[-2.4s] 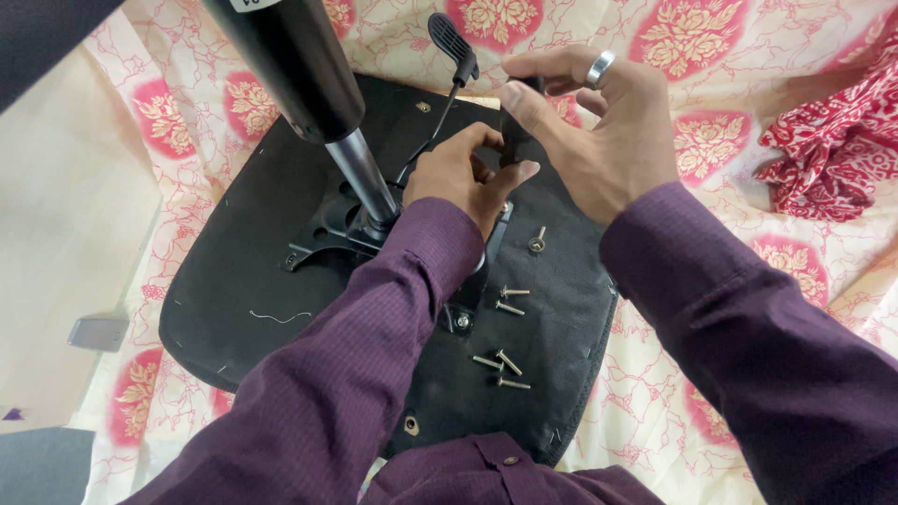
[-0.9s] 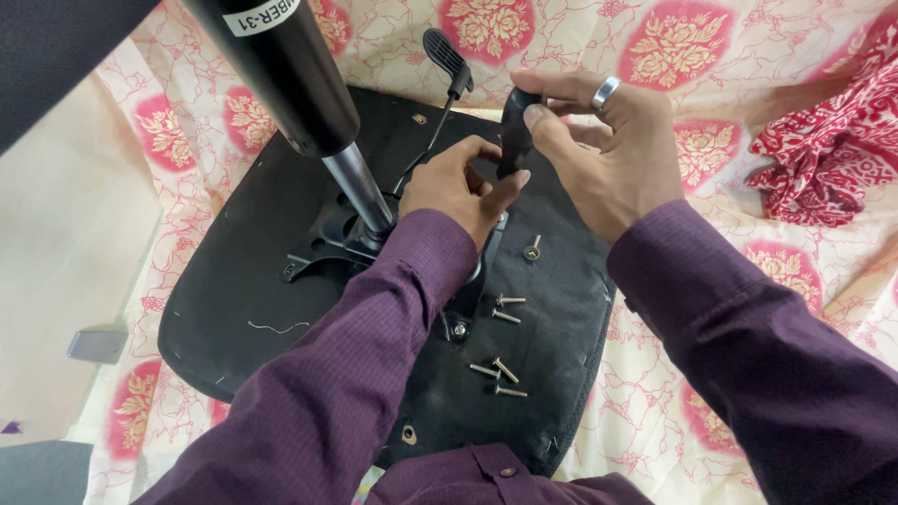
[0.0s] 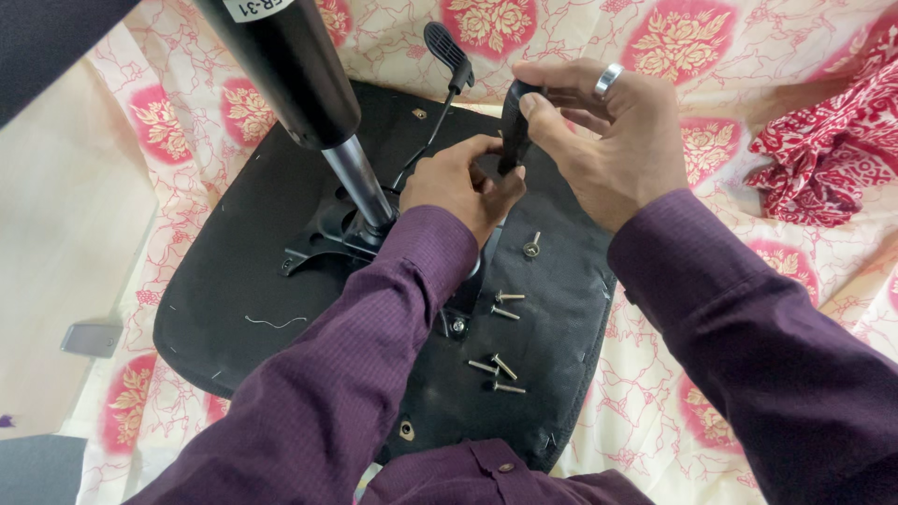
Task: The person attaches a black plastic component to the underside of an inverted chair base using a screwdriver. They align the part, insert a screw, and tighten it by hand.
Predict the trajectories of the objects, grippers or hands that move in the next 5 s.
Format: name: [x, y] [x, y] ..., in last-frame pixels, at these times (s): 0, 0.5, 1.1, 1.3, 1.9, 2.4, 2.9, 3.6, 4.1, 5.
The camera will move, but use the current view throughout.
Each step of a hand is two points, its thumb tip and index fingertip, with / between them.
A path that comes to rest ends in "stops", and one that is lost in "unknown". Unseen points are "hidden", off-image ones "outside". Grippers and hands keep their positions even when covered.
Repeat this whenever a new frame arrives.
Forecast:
right hand: [529, 105]/[520, 72] [520, 110]/[527, 87] [527, 108]/[519, 76] [518, 100]/[518, 64] [511, 116]/[527, 83] [522, 113]/[534, 85] [516, 108]/[509, 72] [506, 112]/[539, 90] [505, 118]/[535, 94] [541, 116]/[507, 96]

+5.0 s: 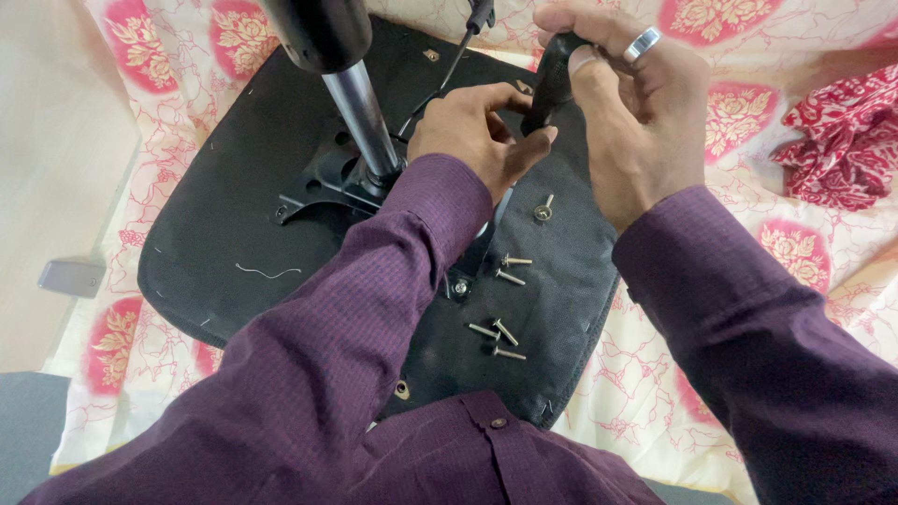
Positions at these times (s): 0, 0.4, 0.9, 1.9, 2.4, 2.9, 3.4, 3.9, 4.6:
black-handled screwdriver: [550, 87] [542, 78] [544, 80] [538, 75] [541, 69] [538, 73] [534, 77] [532, 79] [545, 73]
left hand: [549, 143]/[531, 119] [551, 139]/[531, 112] [550, 139]/[530, 112] [554, 130]/[518, 94] [552, 130]/[521, 94] [545, 138]/[528, 117] [552, 132]/[516, 118] [550, 133]/[520, 118] [552, 132]/[526, 113]
right hand: [584, 51]/[547, 23] [571, 54]/[548, 20] [573, 47]/[544, 2] [538, 43]/outside [549, 18]/outside [542, 57]/outside [549, 52]/[546, 4] [546, 53]/[542, 4] [562, 48]/[556, 4]

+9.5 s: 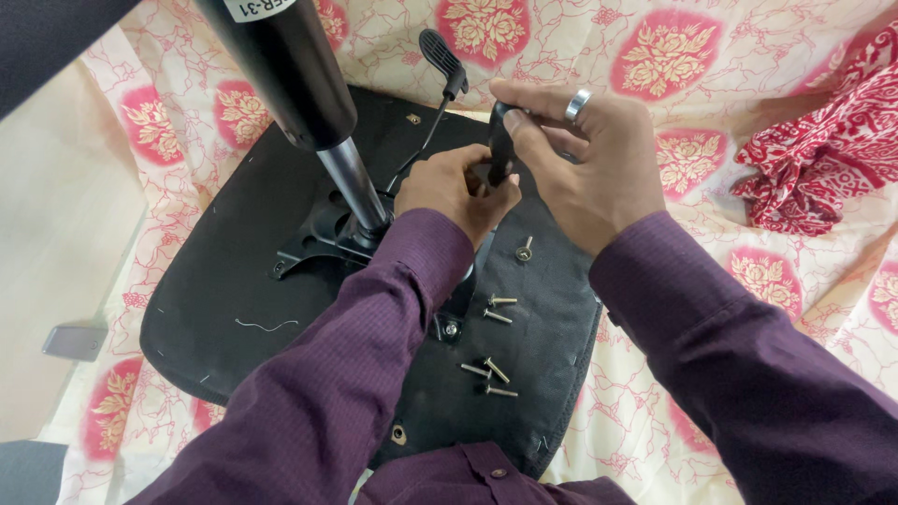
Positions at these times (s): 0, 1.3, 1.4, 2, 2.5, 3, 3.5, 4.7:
right hand: [510, 120]/[496, 88] [539, 118]/[529, 89] [522, 117]/[515, 84] [501, 136]/[501, 100] [508, 136]/[507, 94] [511, 115]/[513, 101] [519, 117]/[520, 99] [518, 121]/[538, 82]

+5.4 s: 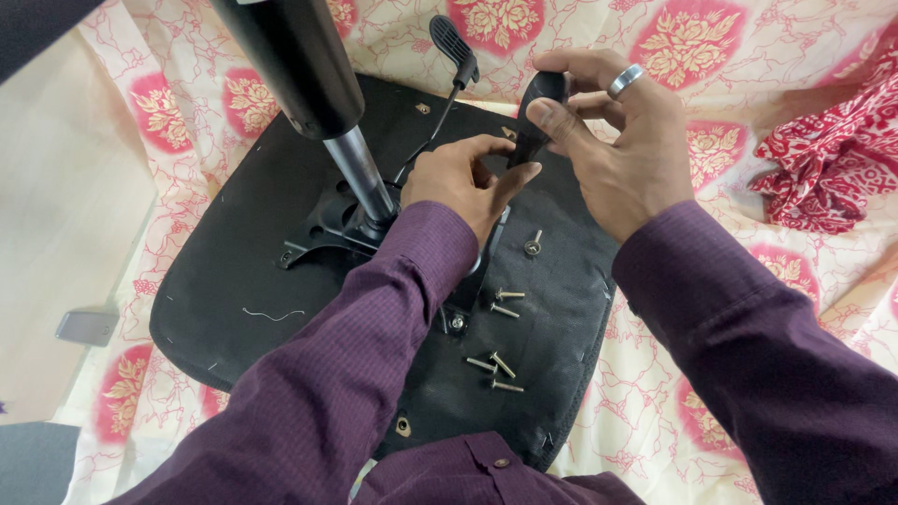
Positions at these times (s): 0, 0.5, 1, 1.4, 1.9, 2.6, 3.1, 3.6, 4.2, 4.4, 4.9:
right hand: [530, 112]/[538, 67] [545, 105]/[548, 53] [561, 98]/[552, 67] [546, 101]/[535, 72] [542, 99]/[531, 63] [538, 96]/[525, 61] [524, 108]/[541, 75] [544, 106]/[532, 64] [545, 111]/[539, 70] [544, 103]/[542, 64] [530, 110]/[533, 65]

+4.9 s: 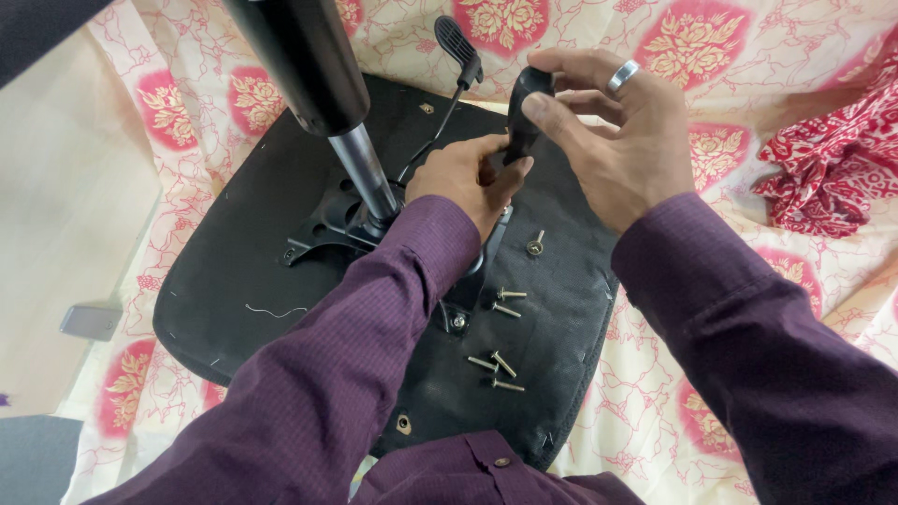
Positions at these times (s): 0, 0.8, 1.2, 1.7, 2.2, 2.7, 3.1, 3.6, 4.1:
black-handled screwdriver: [525, 119] [533, 119] [534, 123] [529, 131] [536, 130] [536, 130] [539, 120] [542, 128] [542, 119]
right hand: [534, 109]/[537, 64] [542, 111]/[536, 68] [528, 118]/[554, 77] [527, 120]/[529, 78] [526, 113]/[560, 86] [531, 108]/[562, 87] [533, 132]/[542, 63] [545, 126]/[529, 67] [537, 122]/[535, 53]

